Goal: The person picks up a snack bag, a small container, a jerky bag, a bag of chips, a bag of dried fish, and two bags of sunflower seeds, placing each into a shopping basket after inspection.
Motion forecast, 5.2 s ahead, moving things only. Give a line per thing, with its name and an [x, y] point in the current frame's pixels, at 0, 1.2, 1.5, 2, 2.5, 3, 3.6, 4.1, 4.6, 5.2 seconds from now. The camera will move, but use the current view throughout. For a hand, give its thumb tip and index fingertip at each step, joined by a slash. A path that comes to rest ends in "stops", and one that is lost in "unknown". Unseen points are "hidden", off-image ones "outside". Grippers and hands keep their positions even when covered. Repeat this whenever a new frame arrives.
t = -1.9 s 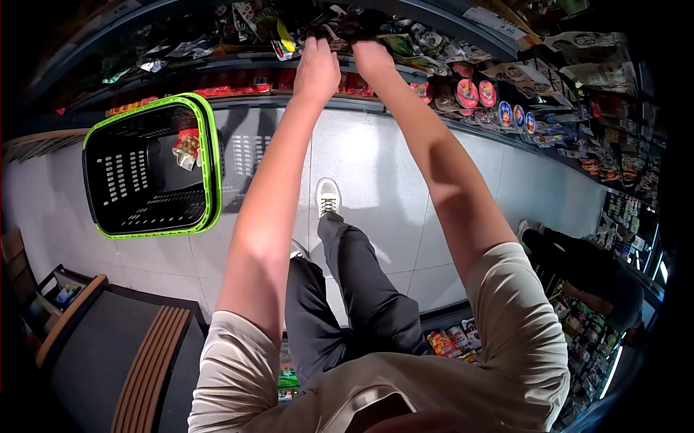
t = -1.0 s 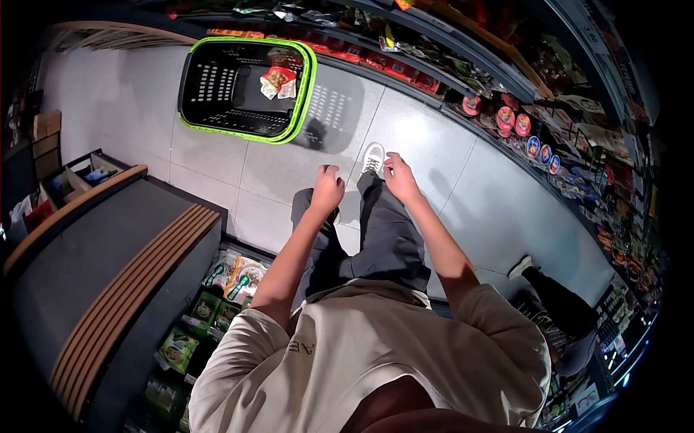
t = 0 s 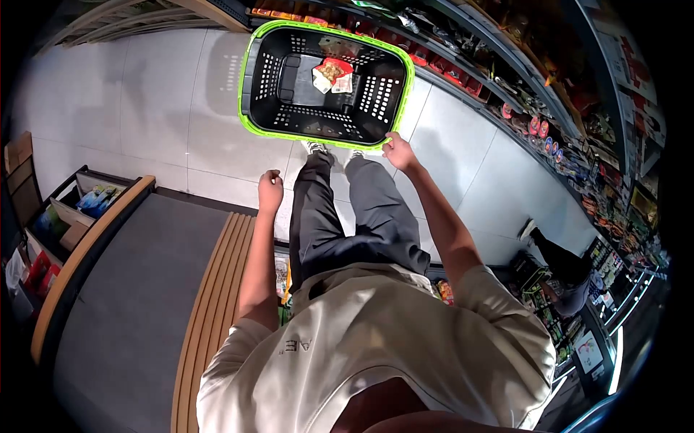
red and green snack bag: [330, 73] [327, 75] [325, 82] [380, 134] [441, 223] [492, 252] [517, 223] [579, 178] [589, 143] [594, 128]
left hand: [278, 177]/[278, 173] [320, 81]/[315, 79] [323, 89]/[322, 85] [364, 133]/[366, 124] [423, 232]/[429, 208] [481, 262]/[499, 235] [516, 190]/[518, 166] [574, 174]/[576, 153] [579, 158]/[583, 134] [586, 148]/[591, 127]
right hand: [387, 145]/[389, 135] [341, 69]/[344, 68] [346, 91]/[347, 81] [385, 145]/[385, 131] [441, 236]/[449, 217] [480, 275]/[485, 249] [531, 248]/[531, 224] [584, 194]/[583, 180] [590, 153]/[589, 142] [595, 132]/[594, 133]

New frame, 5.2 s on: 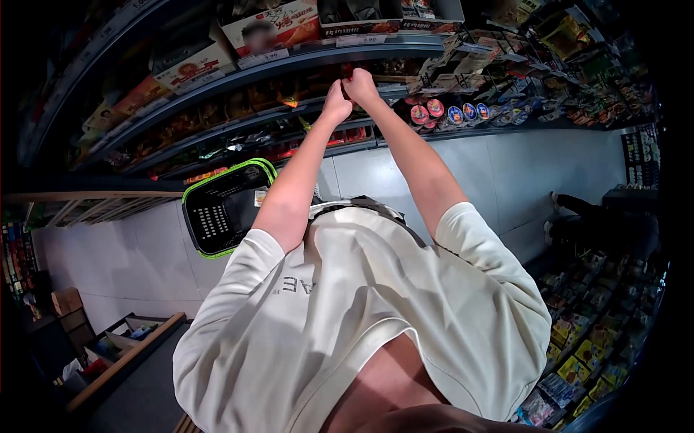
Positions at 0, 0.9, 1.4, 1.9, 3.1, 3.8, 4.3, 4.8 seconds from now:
red and green snack bag: [347, 76] [339, 89] [340, 87] [341, 82] [350, 84] stops
left hand: [355, 99]/[342, 80] [332, 87]/[326, 80] [336, 78]/[331, 67] [339, 88]/[337, 88] [276, 241]/[278, 242] [254, 262]/[257, 261] [236, 283]/[239, 284] [234, 289]/[238, 288]
right hand: [345, 79]/[353, 78] [343, 83]/[341, 66] [344, 93]/[349, 96] [347, 94]/[350, 96] [389, 206]/[388, 206] [361, 214]/[359, 215] [341, 245]/[341, 245] [323, 238]/[324, 239]

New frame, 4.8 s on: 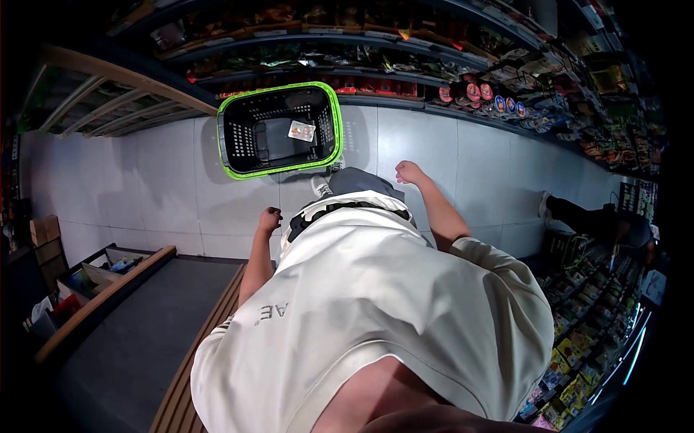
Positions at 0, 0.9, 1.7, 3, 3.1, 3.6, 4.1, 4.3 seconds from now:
orange snack packet with white back: [301, 131] [301, 131] [301, 131] [297, 133] [294, 132] [286, 131] [280, 112] [258, 94]
left hand: [278, 211]/[281, 211] [268, 201]/[272, 199] [241, 175]/[243, 173] [291, 137]/[286, 137] [290, 135]/[290, 136] [274, 135]/[276, 134] [235, 104]/[252, 115] [208, 85]/[238, 95]
right hand: [397, 169]/[395, 171] [367, 135]/[365, 137] [311, 147]/[312, 143] [296, 135]/[300, 135] [293, 133]/[293, 134] [284, 130]/[283, 130] [279, 126]/[282, 118] [275, 109]/[260, 92]

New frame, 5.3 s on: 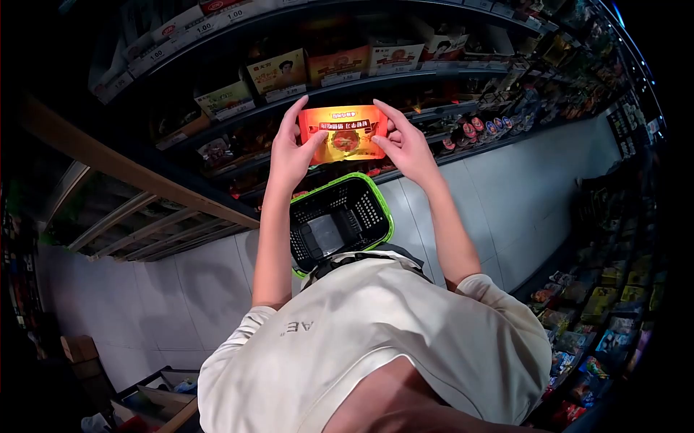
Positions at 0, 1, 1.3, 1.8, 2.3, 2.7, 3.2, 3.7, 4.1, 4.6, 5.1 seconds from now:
orange snack packet with white back: [344, 133] [332, 42] [323, 52] [326, 52] [326, 52] [326, 52] hidden hidden hidden hidden hidden
left hand: [324, 133]/[313, 107] [328, 46]/[329, 32] [326, 54]/[318, 56] [321, 127]/[323, 119] [312, 263]/[313, 268] [310, 241]/[311, 243] [322, 239]/[323, 241] [328, 258]/[329, 259] [337, 253]/[338, 252] [331, 286]/[332, 285] [333, 281]/[334, 280]
right hand: [381, 140]/[386, 100] [375, 44]/[377, 29] [361, 50]/[365, 50] [394, 115]/[392, 109] [424, 226]/[429, 231] [405, 209]/[404, 212] [401, 198]/[399, 200] [398, 203]/[400, 200] [382, 208]/[395, 201] [384, 213]/[393, 204] [382, 210]/[383, 211]

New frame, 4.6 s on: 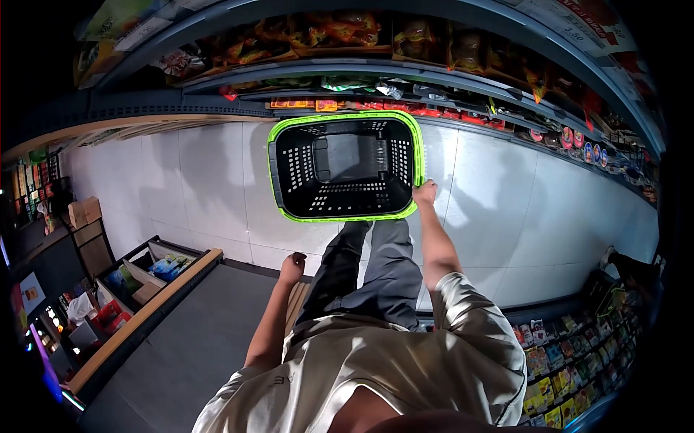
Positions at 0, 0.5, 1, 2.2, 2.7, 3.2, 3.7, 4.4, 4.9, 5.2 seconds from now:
black shopping basket with green rim: [345, 166] [344, 166] [338, 178] [363, 177] [385, 196] [421, 205] [454, 205] [484, 215] [490, 220] [500, 224]
left hand: [302, 259]/[304, 257] [305, 256]/[308, 254] [342, 233]/[333, 211] [371, 217]/[369, 218] [394, 239]/[395, 241] [432, 245]/[432, 247] [474, 241]/[472, 240] [506, 250]/[504, 252] [512, 255]/[512, 257] [521, 261]/[521, 261]
right hand: [413, 187]/[430, 180] [411, 189]/[411, 189] [355, 212]/[356, 207] [475, 323]/[472, 322] [488, 337]/[485, 334] [524, 325]/[521, 321] [557, 316]/[554, 315] [560, 306]/[557, 304] [567, 306]/[564, 304] [573, 311]/[570, 309]

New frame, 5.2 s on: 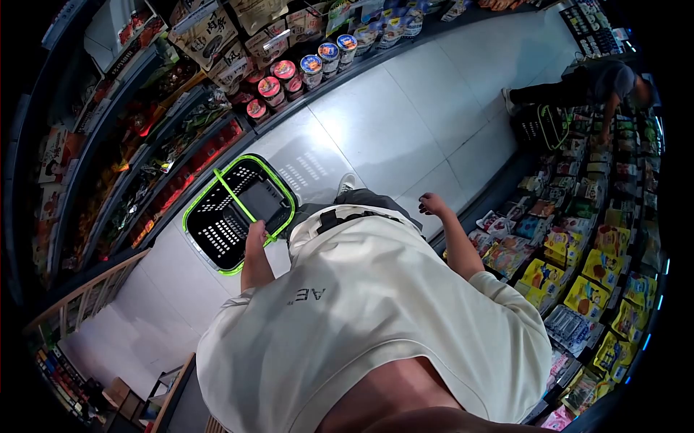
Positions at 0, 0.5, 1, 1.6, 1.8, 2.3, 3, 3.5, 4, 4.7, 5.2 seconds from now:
black shopping basket with green rim: [241, 213] [258, 209] [297, 177] [307, 163] [313, 158] [329, 148] [372, 109] [382, 102] [382, 98] [393, 75] [393, 70]
left hand: [264, 225]/[265, 225] [285, 224]/[287, 223] [316, 198]/[314, 198] [336, 178]/[335, 178] [340, 173]/[343, 173] [358, 156]/[361, 161] [405, 116]/[399, 117] [421, 109]/[415, 109] [432, 102]/[425, 105] [437, 83]/[430, 81] [439, 81]/[434, 80]
right hand: [420, 199]/[419, 200] [446, 189]/[444, 192] [452, 170]/[449, 173] [475, 112]/[473, 116] [477, 119]/[475, 122] [476, 89]/[475, 93] [481, 85]/[480, 89] [471, 85]/[469, 88] [446, 90]/[443, 89] [419, 71]/[418, 69] [422, 68]/[422, 66]

